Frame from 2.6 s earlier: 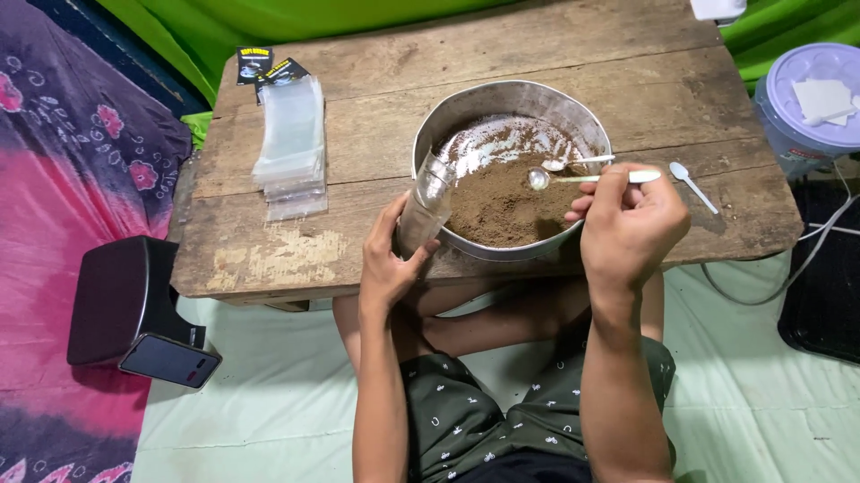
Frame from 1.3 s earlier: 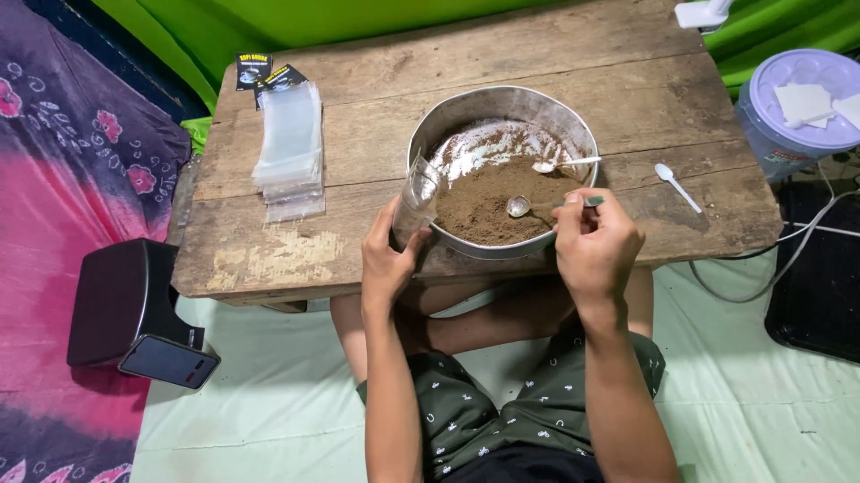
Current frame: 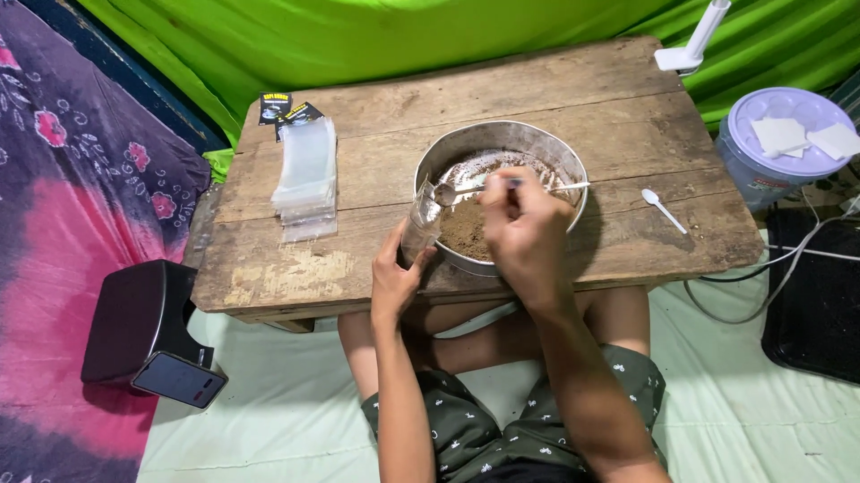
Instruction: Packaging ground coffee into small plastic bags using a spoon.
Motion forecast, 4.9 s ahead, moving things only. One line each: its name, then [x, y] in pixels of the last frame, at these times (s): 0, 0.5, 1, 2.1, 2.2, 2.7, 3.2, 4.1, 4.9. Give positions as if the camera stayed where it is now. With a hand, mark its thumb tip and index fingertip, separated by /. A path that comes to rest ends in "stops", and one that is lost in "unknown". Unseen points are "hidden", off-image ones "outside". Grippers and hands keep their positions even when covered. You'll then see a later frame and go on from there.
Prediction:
metal spoon with pale green handle: [480, 189] [544, 217] [529, 229] [536, 226] [542, 225] [526, 190] [540, 192] [556, 224] [507, 185]
right hand: [496, 176]/[484, 182] [566, 207]/[554, 215] [540, 220]/[534, 225] [552, 217]/[546, 225] [561, 216]/[553, 222] [548, 177]/[532, 185] [556, 188]/[542, 187] [577, 219]/[564, 225] [530, 173]/[513, 180]

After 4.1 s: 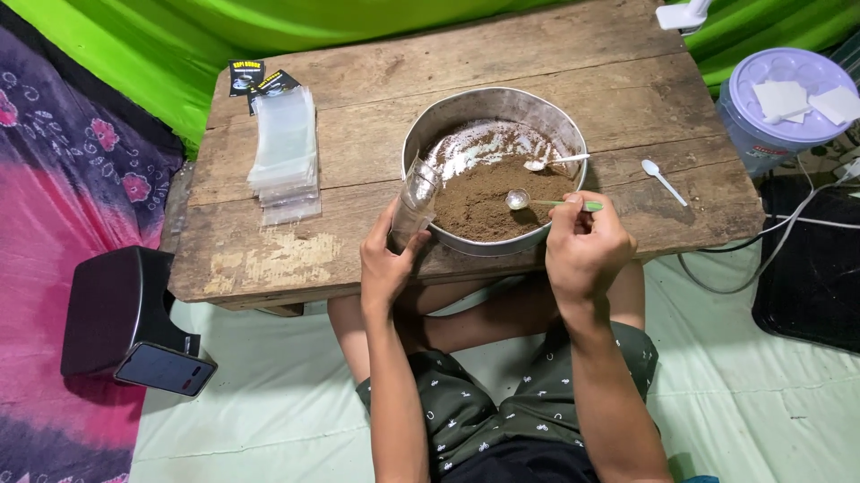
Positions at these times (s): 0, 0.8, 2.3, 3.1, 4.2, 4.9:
metal spoon with pale green handle: [554, 203] [504, 163] [561, 186] [556, 178] [547, 209] [452, 180]
right hand: [576, 197]/[563, 204] [529, 149]/[510, 158] [584, 174]/[565, 183] [569, 178]/[560, 176] [569, 204]/[554, 210] [461, 177]/[447, 186]

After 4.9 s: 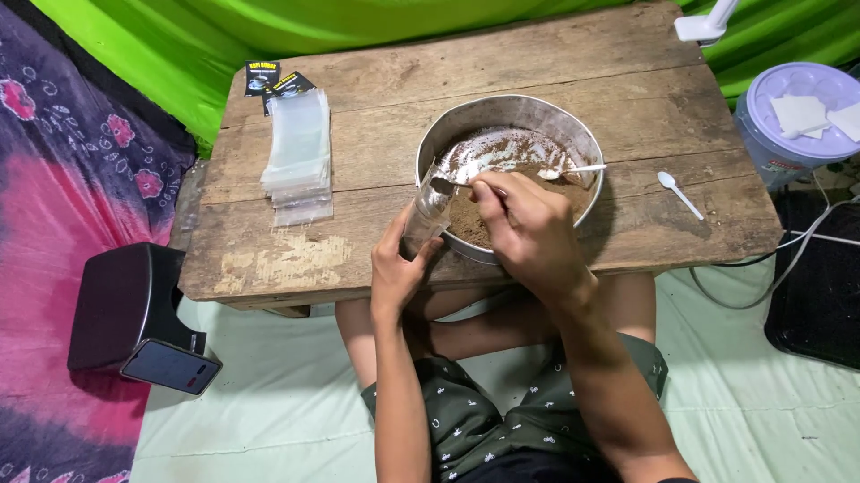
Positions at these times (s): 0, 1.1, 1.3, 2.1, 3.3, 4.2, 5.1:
metal spoon with pale green handle: [470, 186] [571, 209] [581, 197] [575, 196] [559, 225] [470, 192] [572, 214]
right hand: [480, 184]/[466, 192] [595, 204]/[575, 209] [605, 191]/[584, 196] [602, 189]/[582, 193] [584, 217]/[570, 223] [480, 182]/[463, 188] [595, 208]/[576, 215]

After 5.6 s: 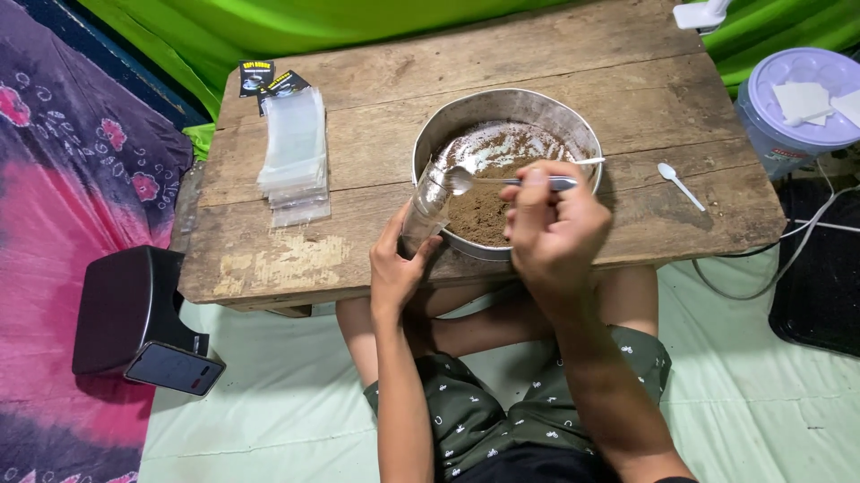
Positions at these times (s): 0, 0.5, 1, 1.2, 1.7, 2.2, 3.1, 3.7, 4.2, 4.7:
metal spoon with pale green handle: [511, 181] [561, 195] [571, 208] [549, 212] [521, 177] [547, 202] [568, 190] [497, 173] [522, 215] [576, 214]
right hand: [538, 167]/[518, 178] [590, 187]/[568, 193] [597, 200]/[578, 205] [575, 203]/[557, 210] [549, 164]/[525, 172] [572, 196]/[551, 200] [590, 182]/[571, 188] [531, 180]/[510, 176] [532, 227]/[515, 220] [606, 212]/[585, 214]

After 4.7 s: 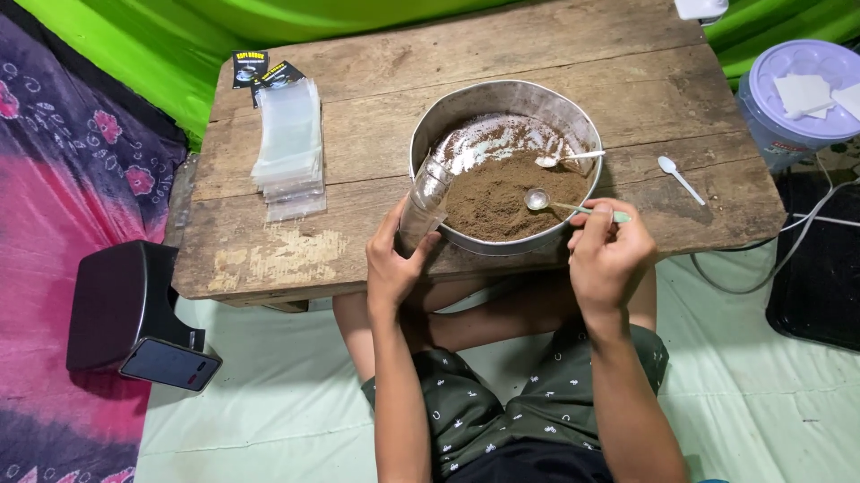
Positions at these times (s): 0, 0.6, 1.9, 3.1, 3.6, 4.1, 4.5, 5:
metal spoon with pale green handle: [576, 208] [582, 198] [548, 214] [464, 186] [538, 215] [553, 205] [537, 178] [553, 188]
right hand: [607, 206]/[586, 208] [607, 194]/[586, 197] [575, 207]/[555, 213] [481, 187]/[462, 184] [563, 210]/[544, 214] [578, 203]/[560, 204] [568, 166]/[544, 173] [580, 183]/[556, 185]

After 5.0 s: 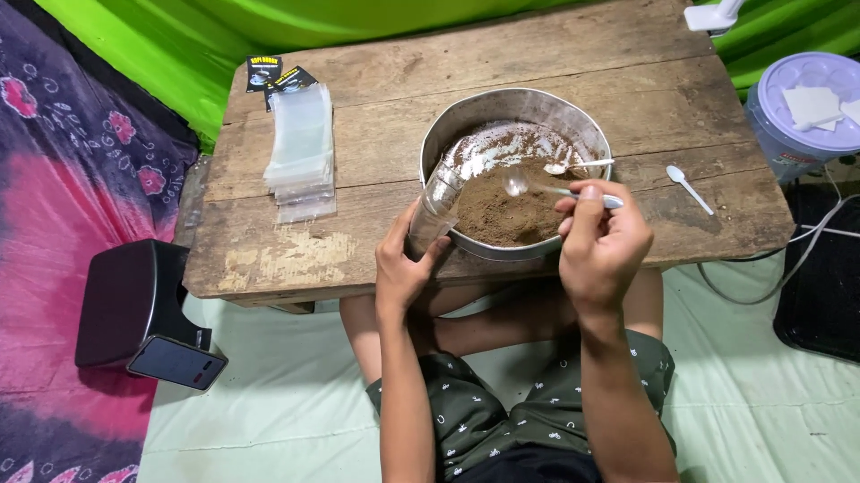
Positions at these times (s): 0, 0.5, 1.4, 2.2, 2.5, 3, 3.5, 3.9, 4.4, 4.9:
metal spoon with pale green handle: [564, 193] [568, 209] [507, 178] [547, 217] [575, 218] [573, 207] [511, 181] [563, 188] [569, 214] [579, 192]
right hand: [592, 188]/[568, 190] [595, 207]/[573, 208] [534, 168]/[511, 173] [573, 209]/[555, 216] [607, 215]/[585, 218] [598, 202]/[578, 207] [541, 167]/[518, 176] [596, 179]/[572, 184] [597, 206]/[578, 212] [607, 181]/[584, 189]

